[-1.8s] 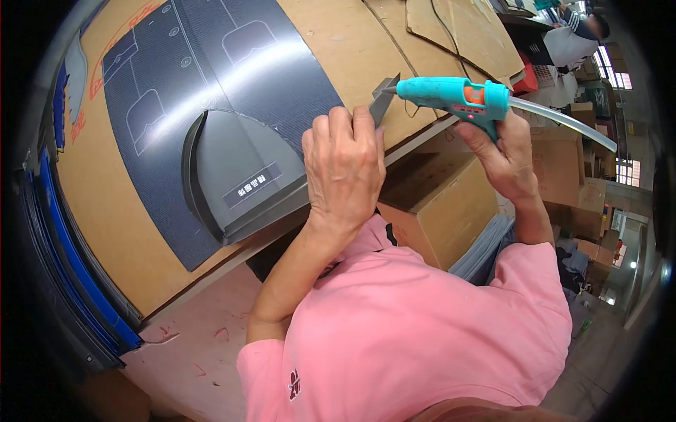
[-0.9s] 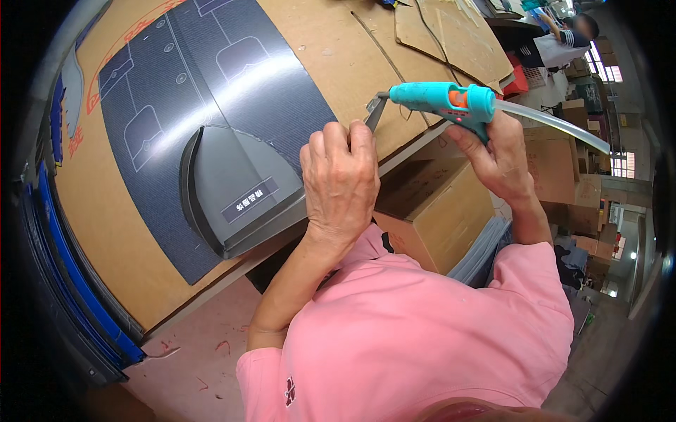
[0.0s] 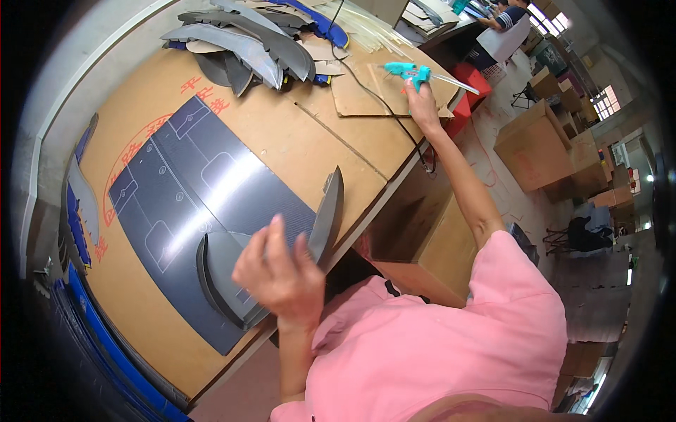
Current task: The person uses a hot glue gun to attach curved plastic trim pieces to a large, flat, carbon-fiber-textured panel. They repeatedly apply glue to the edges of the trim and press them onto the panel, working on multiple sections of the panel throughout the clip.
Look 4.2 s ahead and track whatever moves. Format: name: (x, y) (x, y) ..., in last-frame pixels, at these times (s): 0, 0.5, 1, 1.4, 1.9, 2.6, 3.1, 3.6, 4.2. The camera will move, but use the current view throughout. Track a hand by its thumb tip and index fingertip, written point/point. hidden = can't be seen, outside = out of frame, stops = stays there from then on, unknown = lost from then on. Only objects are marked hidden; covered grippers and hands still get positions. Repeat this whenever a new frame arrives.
dark gray collar trim strip: (257, 314) (257, 314) (265, 301) (268, 301) (263, 302) (264, 302) (264, 301) stops
left hand: (299, 232)/(276, 220) (250, 325)/(218, 300) (273, 316)/(225, 300) (277, 313)/(229, 301) (219, 288)/(193, 264) (213, 274)/(201, 253) (211, 273)/(205, 243) (206, 262)/(205, 230) (204, 259)/(204, 226)
right hand: (407, 80)/(413, 78) (406, 104)/(427, 80) (359, 240)/(340, 229) (330, 225)/(305, 237) (265, 228)/(252, 203) (257, 229)/(241, 216) (240, 232)/(231, 223) (235, 233)/(218, 221) (266, 232)/(239, 212)

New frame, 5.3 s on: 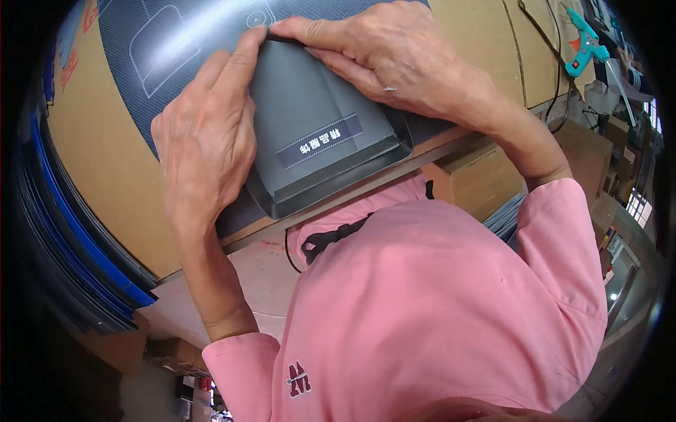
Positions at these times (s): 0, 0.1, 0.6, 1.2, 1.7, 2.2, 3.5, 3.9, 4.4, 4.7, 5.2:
dark jacket-print panel: (254, 21) (254, 21) (254, 21) (301, 26) (570, 113) (546, 141) (577, 88) (575, 93) (574, 87) (589, 95) (573, 81)
dark gray collar trim strip: (338, 179) (340, 181) (323, 154) (308, 205) (467, 200) (477, 187) (476, 180) (481, 183) (478, 182) (496, 191) (473, 183)
dark jacket-print panel with collar: hidden hidden hidden (518, 270) (518, 270) (518, 270) (512, 256) (510, 256) (497, 258) (502, 250) (500, 248)
left hand: (234, 94)/(259, 31) (236, 98)/(259, 35) (221, 62)/(205, 13) (143, 169)/(81, 146) (526, 223)/(570, 152) (530, 202)/(540, 160) (489, 144)/(479, 97) (492, 160)/(487, 109) (481, 150)/(480, 104) (496, 172)/(493, 133) (476, 150)/(470, 106)
right hand: (326, 47)/(296, 19) (313, 55)/(297, 27) (308, 18)/outside (442, 29)/outside (552, 190)/(554, 172) (546, 198)/(545, 178) (525, 211)/(527, 206) (524, 214)/(526, 203) (516, 220)/(517, 212) (516, 211)/(520, 201) (516, 210)/(520, 201)

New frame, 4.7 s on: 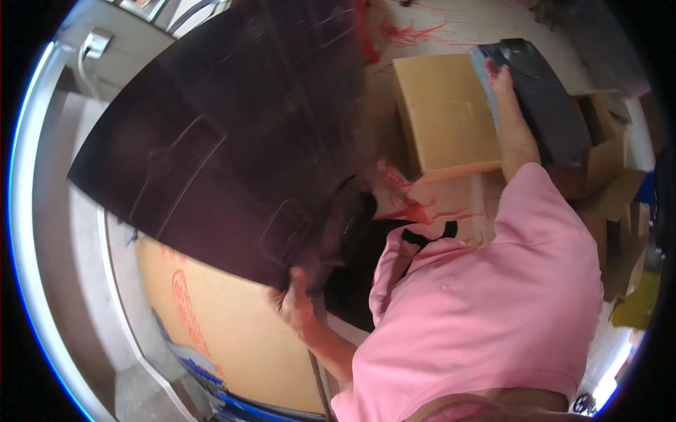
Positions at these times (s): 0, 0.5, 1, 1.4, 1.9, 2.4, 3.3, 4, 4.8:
dark jacket-print panel: (248, 132) (257, 132) (260, 129) (253, 135) (288, 140) (529, 67) (530, 98) (511, 110) (381, 189)
dark gray collar trim strip: (359, 224) (361, 233) (359, 231) (360, 226) (383, 225) (580, 128) hidden hidden hidden
dark jacket-print panel: hidden hidden hidden hidden hidden hidden hidden outside (206, 386)
left hand: (296, 270)/(282, 258) (291, 272)/(273, 264) (291, 271)/(271, 264) (298, 263)/(290, 256) (296, 262)/(278, 241) (293, 256)/(290, 238) (296, 291)/(287, 278) (308, 421)/outside (254, 384)/(232, 371)
right hand: (504, 65)/(492, 60) (502, 67)/(492, 60) (504, 68)/(490, 59) (459, 50)/(447, 55) (384, 90)/(372, 80) (562, 44)/(553, 39) (502, 77)/(510, 54) (281, 94)/(287, 91) (239, 115)/(244, 91)

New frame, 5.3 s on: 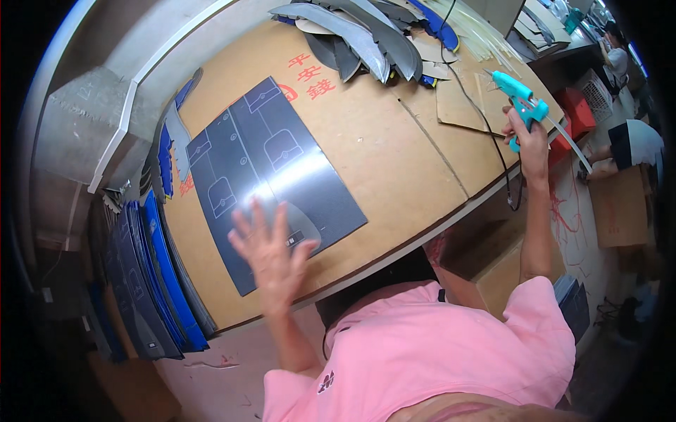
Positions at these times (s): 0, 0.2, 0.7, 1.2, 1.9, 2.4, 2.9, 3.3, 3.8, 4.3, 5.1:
teal hot glue gun: (524, 103) (487, 120) (353, 232) (330, 258) (327, 261) (343, 253) (352, 247) (369, 235) (361, 241) (387, 227) (395, 217)
dark jacket-print panel: (262, 179) (260, 186) (302, 173) stops
left hand: (306, 241)/(277, 206) (288, 267)/(255, 243) (315, 252)/(283, 229) (307, 256)/(289, 233) stops
right hand: (512, 111)/(506, 111) (488, 133)/(473, 123) (387, 250)/(391, 230) (362, 282)/(365, 255) (357, 284)/(357, 260) (368, 279)/(372, 254) (373, 271)/(381, 247) (388, 259)/(398, 236) (377, 265)/(387, 239) (398, 251)/(410, 230) (402, 238)/(416, 218)

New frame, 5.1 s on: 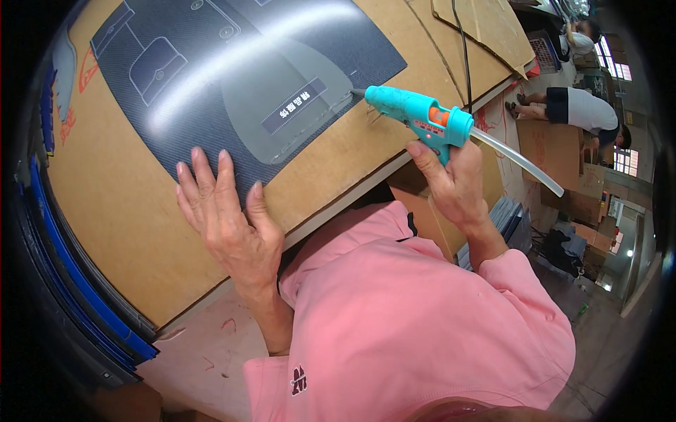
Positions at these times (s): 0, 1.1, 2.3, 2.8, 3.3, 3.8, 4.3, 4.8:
teal hot glue gun: (425, 116) (503, 24) (510, 25) stops
dark gray collar trim strip: hidden outside outside hidden (255, 112) (255, 204) (298, 188) (313, 205)
left hand: (250, 183)/(223, 152) (233, 188)/(206, 159) (224, 186)/(205, 165) (217, 179)/(200, 160) (293, 217)/(267, 156) (244, 242)/(234, 201) (285, 237)/(252, 209) (281, 242)/(263, 223)
right hand: (407, 147)/(421, 122) (496, 22)/(505, 31) outside outside (324, 32)/(271, 35) (388, 147)/(354, 143) (372, 166)/(351, 146) (373, 170)/(345, 151)

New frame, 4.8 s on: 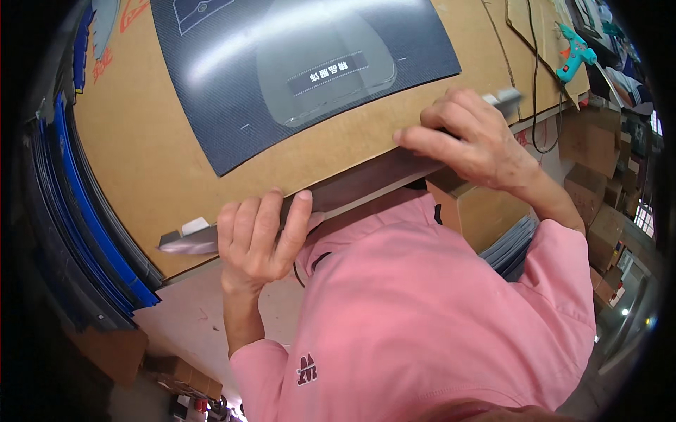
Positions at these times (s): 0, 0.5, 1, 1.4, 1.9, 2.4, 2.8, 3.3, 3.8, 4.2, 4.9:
dark gray collar trim strip: (357, 181) (360, 189) (337, 152) (354, 177) (345, 160) (347, 168) (348, 156) (344, 128) (352, 136) (344, 139) (343, 151)
left hand: (317, 213)/(304, 190) (305, 219)/(297, 199) (277, 216)/(235, 186) (274, 221)/(244, 203) (280, 210)/(257, 175) (299, 205)/(283, 179) (292, 194)/(297, 175) (282, 168)/(289, 143) (286, 172)/(293, 141) (280, 167)/(289, 142) (276, 165)/(285, 146)
right hand: (426, 160)/(405, 135) (433, 165)/(408, 138) (453, 147)/(440, 92) (463, 132)/(459, 87) (432, 156)/(420, 125) (422, 157)/(396, 134) (424, 139)/(396, 126) (424, 120)/(397, 97) (428, 122)/(401, 97) (427, 124)/(396, 98) (428, 131)/(392, 100)

